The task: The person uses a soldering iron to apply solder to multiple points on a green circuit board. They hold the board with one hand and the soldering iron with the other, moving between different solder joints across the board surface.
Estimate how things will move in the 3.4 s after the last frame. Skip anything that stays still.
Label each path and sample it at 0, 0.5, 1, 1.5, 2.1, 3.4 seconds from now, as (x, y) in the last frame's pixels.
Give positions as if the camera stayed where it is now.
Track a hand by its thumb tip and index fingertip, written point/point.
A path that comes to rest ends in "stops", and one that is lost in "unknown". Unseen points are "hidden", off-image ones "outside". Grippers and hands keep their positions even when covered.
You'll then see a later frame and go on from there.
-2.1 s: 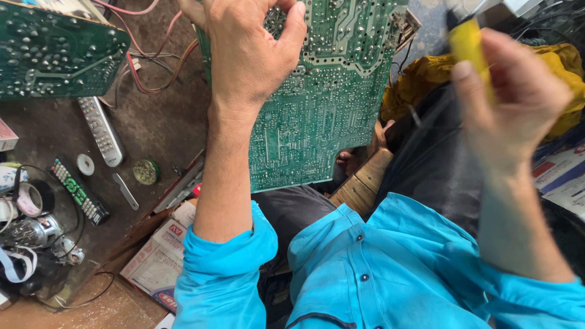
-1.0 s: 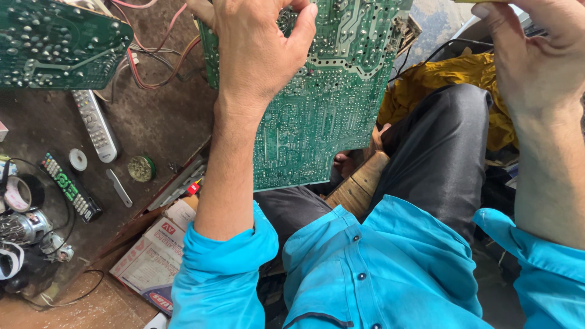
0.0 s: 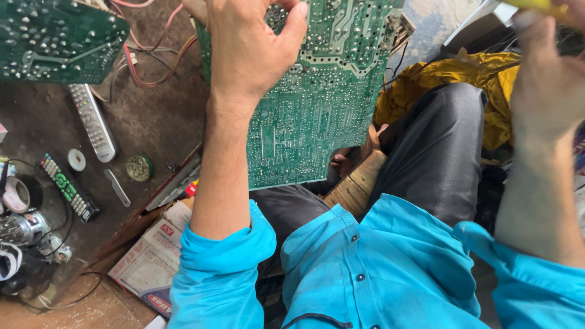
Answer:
yellow-handled soldering iron: (530, 4) (432, 79) (430, 96) (401, 97) (393, 94) (394, 93)
bundle of silver solder wire: hidden (312, 20) (316, 25) (321, 30) (318, 28) (275, 47)
left hand: (300, 11)/(292, 8) (299, 30)/(292, 31) (298, 22)/(290, 24) (312, 41)/(305, 47) (312, 39)/(304, 45) (297, 24)/(288, 23)
right hand: (509, 31)/(526, 5) (434, 94)/(450, 82) (433, 109)/(449, 95) (405, 112)/(415, 97) (398, 108)/(407, 90) (399, 107)/(407, 91)

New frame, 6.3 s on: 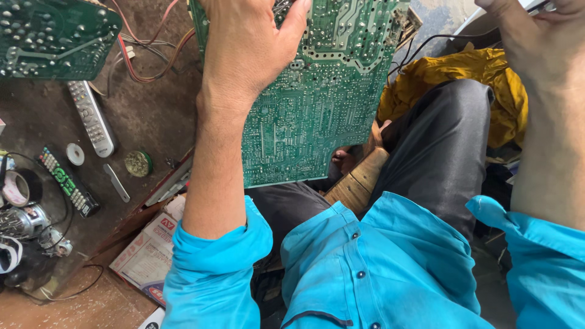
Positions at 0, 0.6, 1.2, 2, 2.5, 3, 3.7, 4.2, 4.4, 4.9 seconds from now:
yellow-handled soldering iron: hidden hidden (519, 31) (408, 85) (405, 81) (428, 80) (402, 90) (396, 93) (413, 92) (421, 101)
right hand: (491, 18)/(486, 14) (486, 16)/(481, 6) (506, 59)/(527, 40) (410, 100)/(423, 87) (407, 97)/(421, 82) (429, 96)/(442, 82) (406, 104)/(418, 92) (398, 110)/(410, 95) (413, 103)/(427, 90) (422, 120)/(435, 105)

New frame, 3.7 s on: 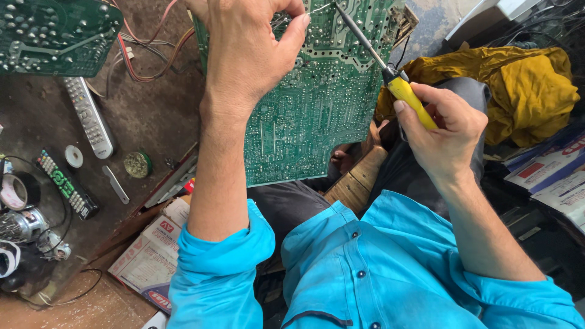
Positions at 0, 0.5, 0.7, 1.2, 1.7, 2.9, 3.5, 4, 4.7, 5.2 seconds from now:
yellow-handled soldering iron: (399, 87) (393, 91) (410, 88) (418, 98) (394, 100) (403, 96) (389, 100) (455, 71) (464, 27) (460, 20)
bundle of silver solder wire: (314, 11) (310, 5) (307, 5) (315, 8) (321, 17) (320, 10) (321, 11) (326, 11) (332, 10) (331, 9)
right hand: (403, 101)/(415, 89) (395, 107)/(406, 92) (410, 100)/(423, 86) (419, 116)/(431, 101) (397, 117)/(408, 100) (403, 114)/(414, 98) (391, 118)/(399, 104) (449, 95)/(466, 79) (489, 59)/(498, 36) (486, 54)/(493, 32)

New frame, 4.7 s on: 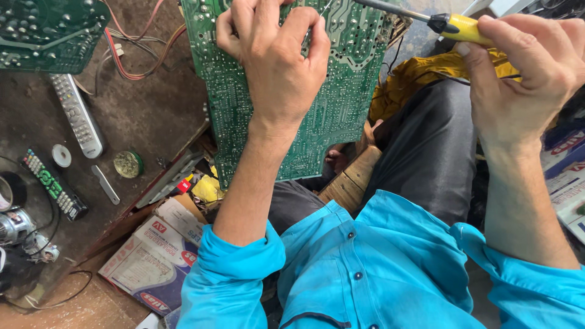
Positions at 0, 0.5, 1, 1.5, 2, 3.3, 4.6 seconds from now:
yellow-handled soldering iron: (457, 27) (453, 21) (453, 20) (454, 18) (456, 16) (407, 87) (468, 83)
bundle of silver solder wire: (325, 9) (325, 8) (325, 9) (324, 8) (323, 12) (321, 24) (385, 126)
left hand: (321, 21)/(313, 24) (320, 17)/(314, 17) (319, 17)/(313, 21) (318, 19)/(310, 26) (319, 25)/(309, 31) (313, 34)/(306, 42) (402, 121)/(404, 110)
right hand: (482, 60)/(490, 37) (479, 55)/(486, 33) (481, 54)/(486, 32) (483, 59)/(488, 37) (482, 58)/(484, 37) (413, 103)/(425, 90) (416, 119)/(438, 92)

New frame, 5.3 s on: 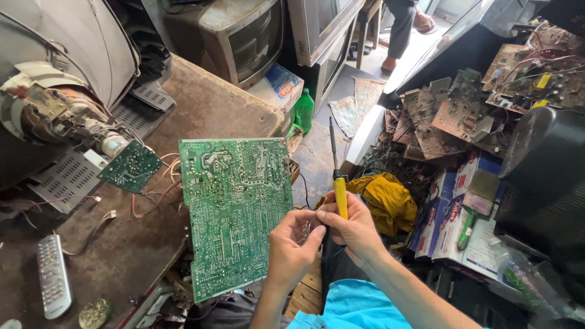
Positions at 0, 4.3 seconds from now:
left hand: (318, 226)/(316, 218) outside
right hand: (323, 213)/(327, 198) (340, 165)/(347, 170)

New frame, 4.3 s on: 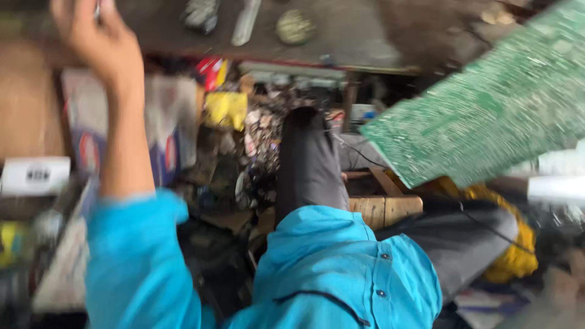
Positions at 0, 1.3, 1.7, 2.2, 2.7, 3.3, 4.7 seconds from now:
yellow-handled soldering iron: hidden outside outside hidden hidden outside (521, 200)
bundle of silver solder wire: hidden (550, 267) (553, 265) hidden hidden (501, 188) hidden
left hand: outside outside outside (393, 58)/(400, 51) outside (538, 203)/(537, 194) unknown

